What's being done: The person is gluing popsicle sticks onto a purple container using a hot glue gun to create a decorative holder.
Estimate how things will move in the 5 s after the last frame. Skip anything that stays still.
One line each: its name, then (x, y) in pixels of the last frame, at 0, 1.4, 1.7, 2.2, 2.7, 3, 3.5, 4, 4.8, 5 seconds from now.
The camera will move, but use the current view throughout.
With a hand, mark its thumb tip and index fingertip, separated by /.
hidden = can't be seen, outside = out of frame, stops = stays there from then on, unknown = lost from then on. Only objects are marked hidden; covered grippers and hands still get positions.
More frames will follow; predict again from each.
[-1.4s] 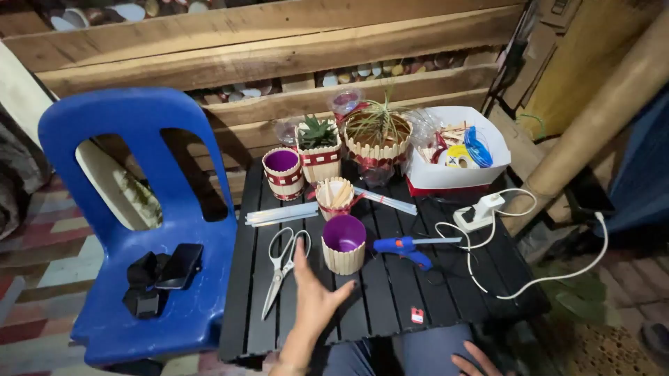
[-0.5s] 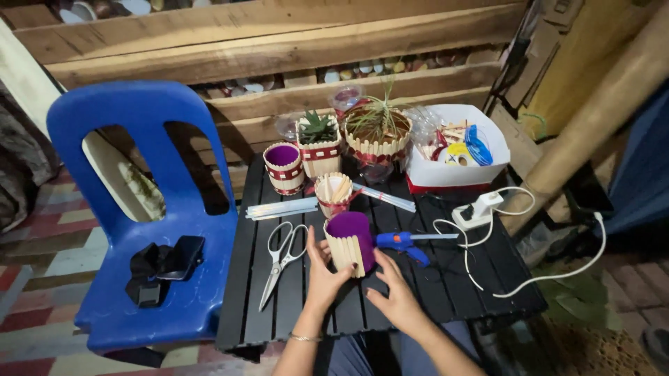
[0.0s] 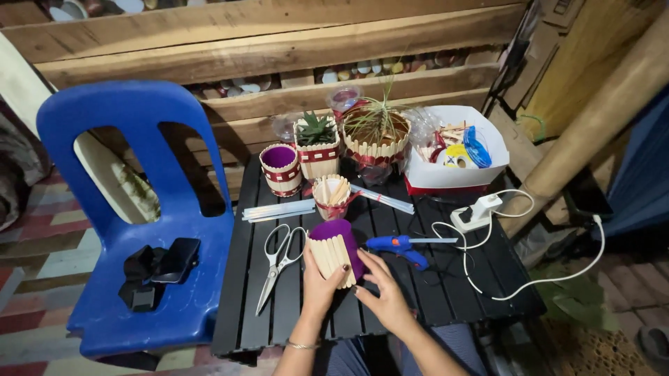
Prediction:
bunch of translucent glue sticks: (279, 210) (279, 210) (279, 210) (279, 210) (279, 210) (279, 210) (276, 208) (275, 210) (284, 195) (284, 195)
left hand: (346, 265)/(311, 234) (349, 274)/(303, 232) (351, 274)/(305, 232) (306, 253)/(292, 235) (314, 253)/(304, 236) (306, 256)/(302, 240) (289, 218)/(287, 221) (293, 221)/(297, 214) (312, 192)/(312, 191) (350, 191)/(337, 177)
right hand: (355, 286)/(357, 252) (463, 266)/(460, 251) (466, 252)/(463, 242) (402, 202)/(393, 193) (402, 201)/(390, 193) (427, 196)/(422, 183) (532, 299)/(529, 286) (505, 292)/(495, 287) (505, 299)/(495, 290) (501, 296)/(489, 289)

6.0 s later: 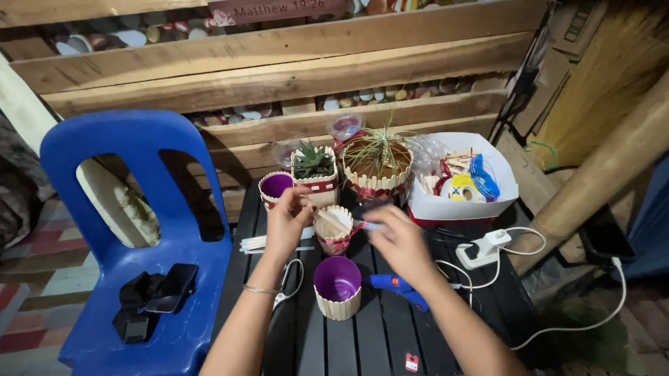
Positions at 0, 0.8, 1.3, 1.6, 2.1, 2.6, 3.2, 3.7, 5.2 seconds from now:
purple container partly covered with popsicle sticks: (338, 287) (338, 287) (355, 297) (354, 309) (356, 309) (366, 312) (358, 310) (354, 310) (348, 307)
wooden popsicle stick: (326, 215) (366, 216) (384, 289) (375, 305) (379, 311) (391, 306) (371, 309) (365, 309) (360, 306)
left hand: (312, 210)/(312, 192) (356, 319)/(293, 271) (348, 303)/(346, 274) (363, 319)/(342, 277) (374, 327)/(335, 274) (381, 325)/(347, 275) (373, 323)/(330, 272) (368, 323)/(327, 271) (361, 320)/(318, 271)
right hand: (371, 233)/(363, 218) (367, 214)/(368, 198) (380, 282)/(380, 245) (375, 297)/(366, 261) (379, 306)/(372, 279) (390, 283)/(383, 274) (366, 284)/(360, 276) (364, 276)/(354, 276) (353, 280)/(349, 275)

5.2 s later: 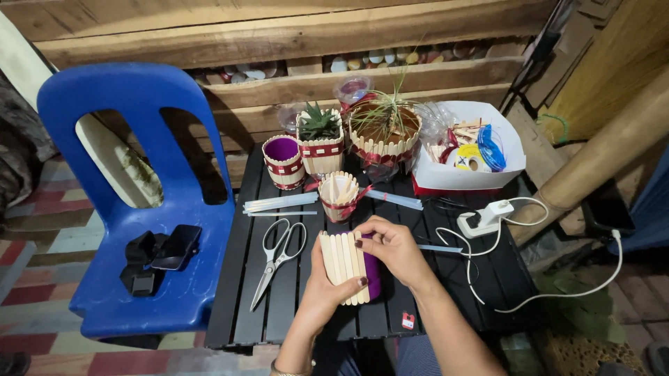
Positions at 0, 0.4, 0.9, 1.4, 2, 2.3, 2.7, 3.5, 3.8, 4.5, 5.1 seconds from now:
purple container partly covered with popsicle sticks: (350, 267) (349, 267) (278, 247) (315, 253) (339, 259) (347, 253) stops
blue hot glue gun: hidden hidden (386, 246) (386, 246) (405, 246) (438, 240) (404, 248) (389, 242) (389, 243) stops
wooden popsicle stick: (362, 266) (362, 267) (372, 244) (358, 268) hidden hidden hidden hidden hidden hidden hidden
left hand: (363, 278)/(321, 233) (361, 278)/(321, 231) (292, 258)/(245, 237) (325, 268)/(286, 242) (339, 269)/(310, 240) (344, 271)/(321, 235) (347, 271)/(325, 232) stops
right hand: (356, 241)/(352, 236) (361, 239)/(350, 236) (391, 230)/(394, 223) (369, 279)/(363, 271) (402, 259)/(410, 254) (432, 273)/(427, 278) (410, 278)/(403, 271) (395, 272)/(391, 264) (393, 273)/(398, 251) stops

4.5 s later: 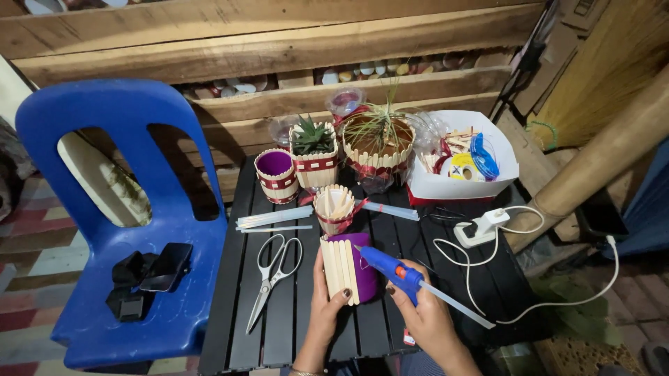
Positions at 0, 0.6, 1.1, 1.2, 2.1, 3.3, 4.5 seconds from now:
blue hot glue gun: (395, 272) (396, 273) (398, 271) (398, 271) (395, 275) (397, 295) (391, 276)
right hand: (395, 288)/(397, 265) (395, 287)/(398, 263) (395, 287)/(397, 264) (394, 287)/(397, 263) (395, 291)/(397, 266) (397, 310)/(398, 285) (392, 286)/(394, 259)

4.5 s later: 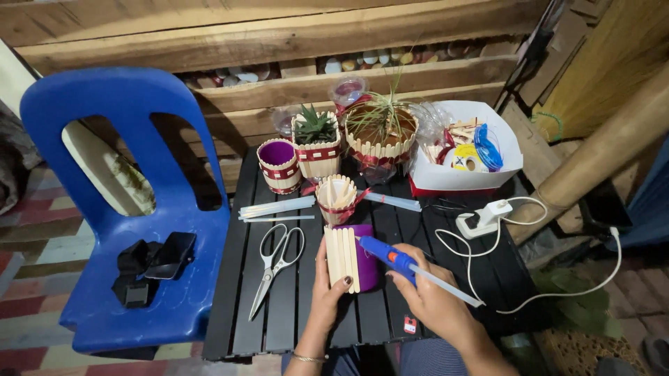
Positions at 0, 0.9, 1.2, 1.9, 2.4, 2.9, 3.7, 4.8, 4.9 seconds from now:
blue hot glue gun: (392, 258) (400, 261) (398, 258) (400, 270) (401, 296) (399, 299) (399, 295) (400, 259) (400, 256)
right hand: (394, 275)/(396, 248) (403, 278)/(402, 252) (400, 278)/(401, 250) (400, 287)/(401, 264) (404, 314)/(401, 289) (401, 317)/(401, 291) (402, 313)/(401, 287) (400, 278)/(404, 252) (399, 275)/(403, 248)

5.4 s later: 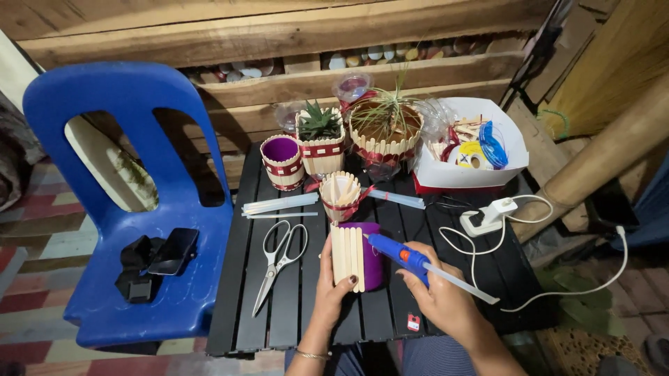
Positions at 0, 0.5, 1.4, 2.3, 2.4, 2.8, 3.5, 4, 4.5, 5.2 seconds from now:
purple container partly covered with popsicle sticks: (355, 257) (355, 257) (355, 256) (351, 253) (352, 253) (352, 254) (353, 256) (352, 255) (353, 256) (326, 260)
blue hot glue gun: (403, 256) (405, 266) (400, 259) (402, 296) (403, 297) (404, 297) (401, 256) (400, 263) (400, 264) (438, 252)
left hand: (354, 275)/(333, 234) (353, 275)/(332, 234) (353, 275)/(331, 233) (349, 272)/(327, 233) (350, 272)/(327, 233) (350, 274)/(329, 234) (351, 275)/(331, 234) (350, 274)/(330, 234) (351, 274)/(330, 234) (332, 286)/(296, 257)
right hand: (403, 274)/(406, 247) (404, 286)/(410, 258) (401, 277)/(404, 252) (406, 313)/(404, 289) (406, 314)/(405, 289) (407, 314)/(405, 289) (400, 275)/(405, 248) (400, 283)/(403, 255) (401, 284)/(403, 257) (436, 270)/(445, 249)

